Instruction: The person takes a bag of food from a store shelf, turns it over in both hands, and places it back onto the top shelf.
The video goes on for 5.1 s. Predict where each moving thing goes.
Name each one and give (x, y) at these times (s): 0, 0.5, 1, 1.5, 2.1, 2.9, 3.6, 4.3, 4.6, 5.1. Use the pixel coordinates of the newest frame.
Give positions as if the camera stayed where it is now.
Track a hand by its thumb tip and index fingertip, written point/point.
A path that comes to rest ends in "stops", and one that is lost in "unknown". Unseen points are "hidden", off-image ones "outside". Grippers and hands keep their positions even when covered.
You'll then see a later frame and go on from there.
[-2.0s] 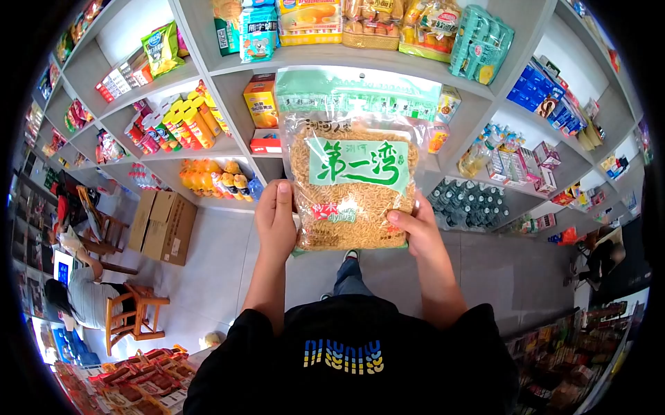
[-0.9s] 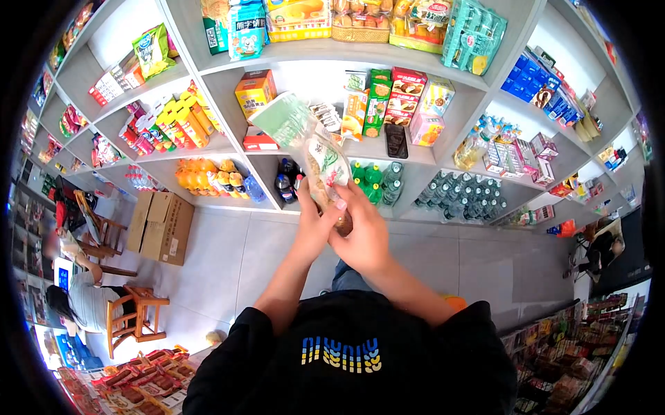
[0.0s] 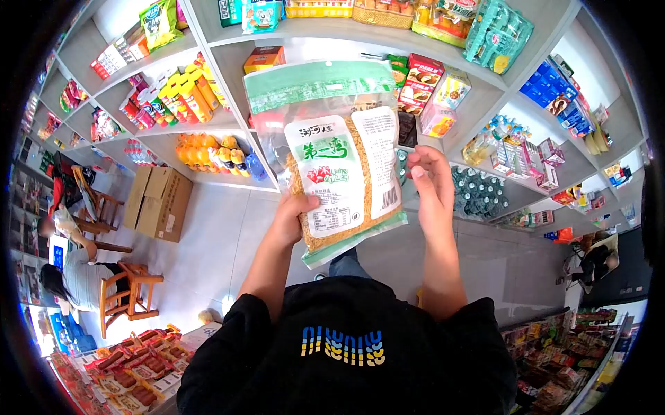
clear and green bag of toasted rice snack: (332, 161) (341, 168) (353, 163) (352, 159) (351, 154) (341, 151) (331, 158) (316, 163) (318, 166) (313, 168)
left hand: (314, 201)/(324, 171) (308, 214)/(327, 178) (315, 187)/(317, 164) (284, 161)/(297, 176) (273, 164)/(285, 179) (264, 165)/(278, 158) (258, 164)/(270, 178) (248, 165)/(264, 168) stops
right hand: (414, 170)/(419, 150) (417, 172)/(386, 157) (409, 180)/(395, 166) (400, 183)/(396, 169) (401, 178)/(392, 165) (391, 170)/(381, 162) (382, 175)/(374, 166) (370, 169)/(359, 166) (376, 168)/(360, 165) (368, 168)/(355, 171)

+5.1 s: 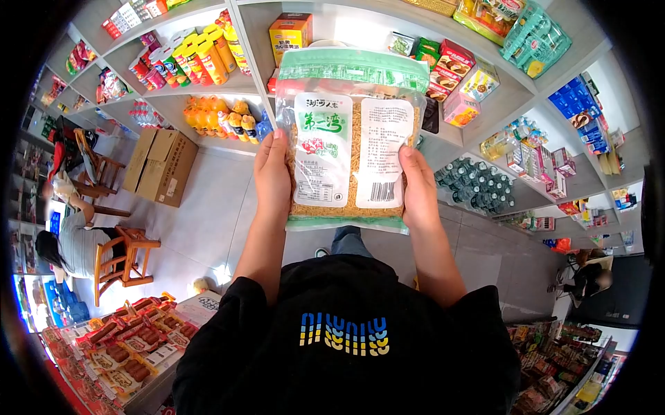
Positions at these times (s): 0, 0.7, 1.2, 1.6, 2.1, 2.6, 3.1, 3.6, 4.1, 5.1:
clear and green bag of toasted rice snack: (349, 138) (367, 144) (406, 140) (428, 130) (426, 125) (406, 121) (393, 129) (388, 132) (392, 133) (401, 134)
left hand: (279, 131)/(294, 129) (306, 134)/(313, 150) (324, 143)/(325, 128) (390, 192)/(393, 155) (406, 202)/(381, 147) (407, 204)/(369, 139) (400, 185)/(372, 137) (381, 177)/(372, 144) (364, 171)/(366, 147) (378, 176)/(382, 151)
right hand: (408, 146)/(392, 148) (417, 155)/(402, 154) (440, 158)/(431, 154) (449, 160)/(444, 155) (431, 166)/(434, 150) (401, 183)/(415, 156) (389, 200)/(409, 162) (416, 192)/(417, 167) (474, 166)/(471, 154) (429, 162)/(439, 147)

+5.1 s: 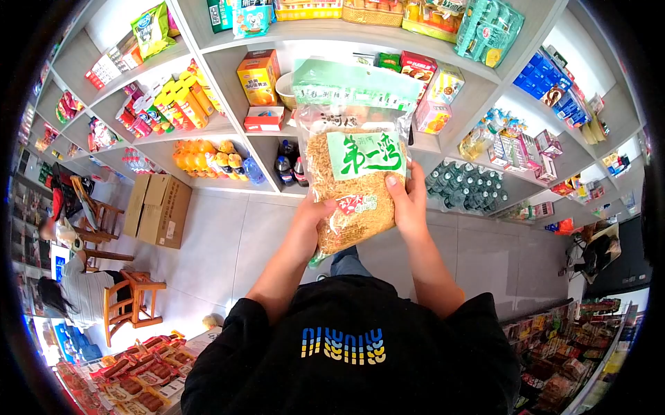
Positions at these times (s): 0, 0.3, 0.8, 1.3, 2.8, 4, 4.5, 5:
clear and green bag of toasted rice snack: (355, 156) (363, 159) (367, 164) (364, 165) (341, 144) (310, 154) (296, 158) (302, 161)
left hand: (334, 200)/(340, 176) (366, 229)/(342, 166) (380, 246)/(346, 167) (374, 248)/(343, 170) (316, 180)/(313, 169) (282, 173)/(305, 164) (276, 179)/(319, 168) (278, 179)/(320, 178)
right hand: (387, 177)/(399, 160) (395, 171)/(390, 164) (392, 174)/(365, 169) (387, 176)/(359, 169) (377, 176)/(397, 157) (339, 226)/(350, 177) (314, 240)/(326, 187) (315, 245)/(326, 189)

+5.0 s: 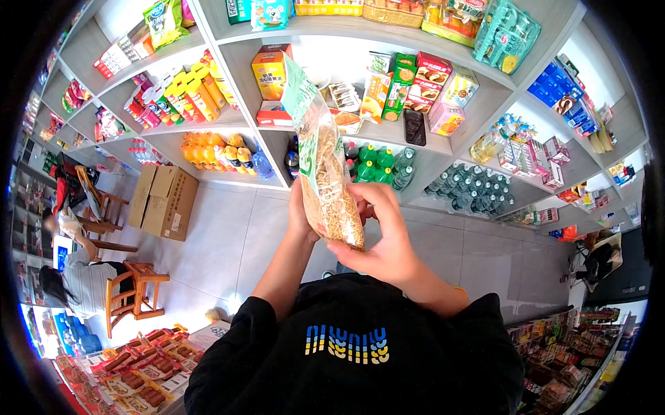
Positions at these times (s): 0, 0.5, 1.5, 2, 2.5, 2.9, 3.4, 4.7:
clear and green bag of toasted rice snack: (324, 158) (332, 151) (372, 144) (392, 141) (453, 90) (547, 29) hidden hidden
left hand: (296, 175)/(339, 176) (300, 170)/(325, 161) (344, 184)/(331, 161) (366, 198)/(348, 159) (409, 166)/(399, 118) (490, 80)/(471, 26) unknown
right hand: (338, 244)/(353, 188) (352, 241)/(371, 188) (401, 211)/(414, 171) (410, 203)/(428, 169) (460, 168)/(480, 137) (536, 103)/(555, 83) unknown

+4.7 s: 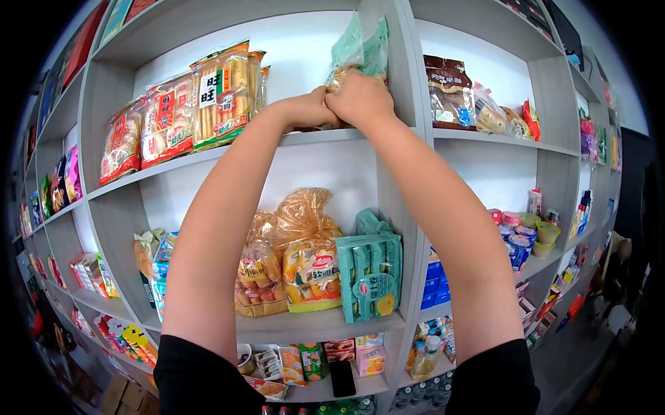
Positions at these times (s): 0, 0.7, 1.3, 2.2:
clear and green bag of toasted rice snack: (345, 68) (340, 75) (311, 142) hidden
left hand: (338, 125)/(332, 97) (339, 108)/(314, 98) unknown
right hand: (333, 97)/(354, 90) (357, 102)/(365, 105) unknown

